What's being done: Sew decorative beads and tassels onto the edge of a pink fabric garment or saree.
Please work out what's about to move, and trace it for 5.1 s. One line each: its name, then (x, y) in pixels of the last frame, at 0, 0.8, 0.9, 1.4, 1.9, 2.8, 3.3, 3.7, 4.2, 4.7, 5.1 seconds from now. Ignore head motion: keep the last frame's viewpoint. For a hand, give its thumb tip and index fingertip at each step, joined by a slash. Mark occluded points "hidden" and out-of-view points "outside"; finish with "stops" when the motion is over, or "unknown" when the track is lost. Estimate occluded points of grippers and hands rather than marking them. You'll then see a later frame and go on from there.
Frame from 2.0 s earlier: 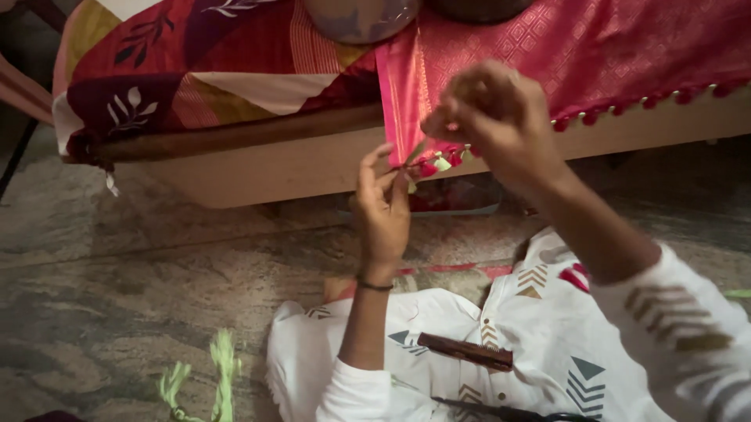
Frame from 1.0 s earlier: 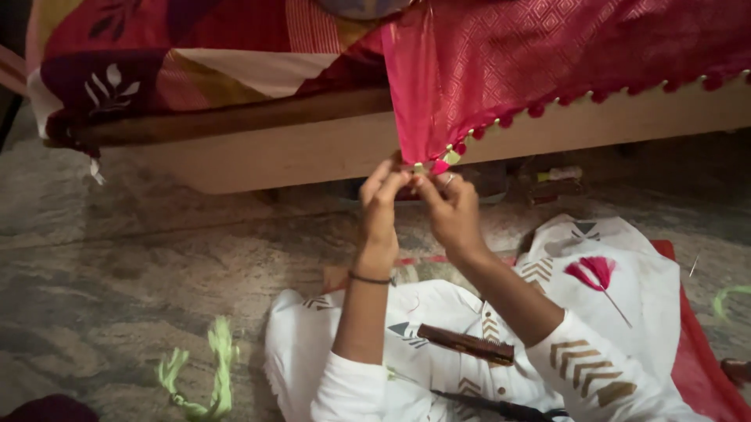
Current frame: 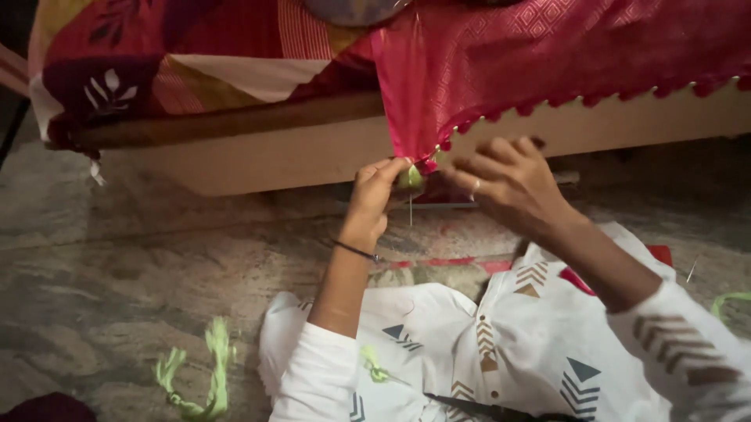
pink saree with tasselled edge: (534, 53) (538, 51) (540, 50) (546, 52) (560, 42) (565, 39) (559, 45) (557, 45) (549, 55) stops
light green thread with needle: (412, 178) (419, 182) (419, 181) (418, 183) (420, 185) (419, 185) (430, 270) (426, 251) (420, 227) (445, 251) (453, 237)
brown comb: (487, 155) (481, 187) (477, 194) (494, 271) (519, 380) stops
left hand: (405, 159)/(414, 164) (414, 162)/(416, 160) (413, 163)/(420, 168) (422, 189)/(429, 189) (417, 197)/(418, 181) (419, 182)/(424, 182) (405, 173)/(409, 165) (396, 167)/(401, 171) (402, 190)/(403, 183) (431, 214)/(429, 208) (452, 205)/(446, 187)
right hand: (473, 190)/(449, 171) (470, 181)/(453, 174) (473, 190)/(454, 184) (487, 305)/(470, 302) (421, 191)/(416, 192) (421, 227)/(417, 219) (449, 290)/(445, 278) (436, 234)/(430, 227) (431, 228)/(445, 194) (455, 239)/(457, 208) (454, 211)/(452, 205)

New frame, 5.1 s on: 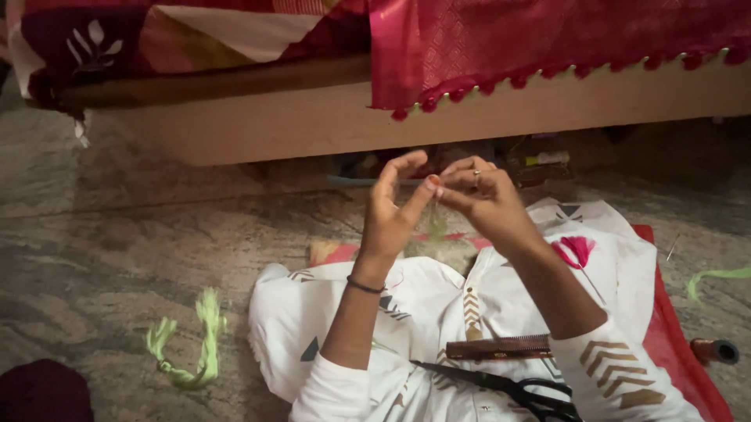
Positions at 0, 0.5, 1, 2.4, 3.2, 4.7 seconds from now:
pink saree with tasselled edge: (537, 35) (537, 35) (537, 35) (538, 30) (524, 25) (552, 25)
light green thread with needle: (435, 220) (454, 225) (424, 208) (393, 206) (402, 165) (403, 163)
left hand: (435, 187)/(429, 169) (441, 230)/(448, 198) (377, 139)/(366, 124) (383, 154)/(389, 159) (403, 170)/(380, 146) (386, 164)/(401, 149)
right hand: (437, 194)/(435, 187) (453, 184)/(451, 183) (418, 185)/(414, 176) (395, 171)/(395, 158) (418, 158)/(414, 143) (416, 78)/(414, 77)

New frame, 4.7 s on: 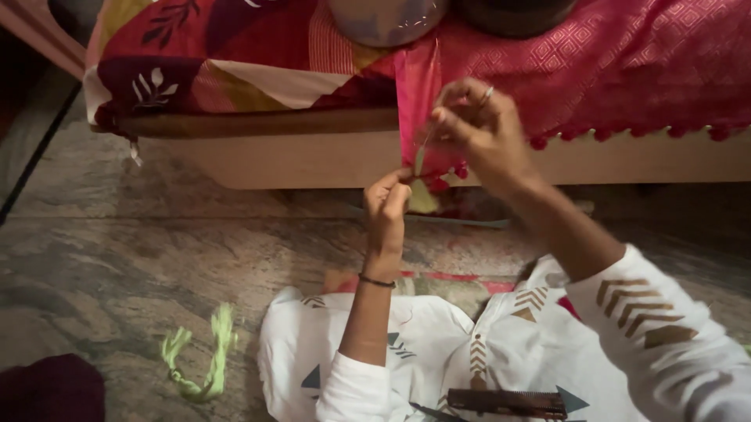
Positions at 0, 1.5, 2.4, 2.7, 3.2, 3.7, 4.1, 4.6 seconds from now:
pink saree with tasselled edge: (563, 76) (540, 79) (548, 90) (550, 81) (550, 83) (552, 86) (545, 79) (550, 76)
brown comb: (506, 403) (506, 403) (458, 290) (493, 164) (485, 219) (492, 212) (493, 288) (501, 365)
left hand: (405, 187)/(421, 174) (402, 186)/(404, 171) (413, 173)/(424, 178) (411, 169)/(421, 174) (415, 173)/(421, 180) (419, 179)/(425, 191) (423, 186)/(432, 186) (422, 191)/(423, 186)
right hand: (437, 112)/(436, 111) (417, 196)/(409, 196) (473, 310)/(449, 286) (465, 193)/(444, 172) (477, 206)/(468, 190) (477, 204)/(457, 198) (480, 280)/(471, 277) (422, 175)/(414, 177)

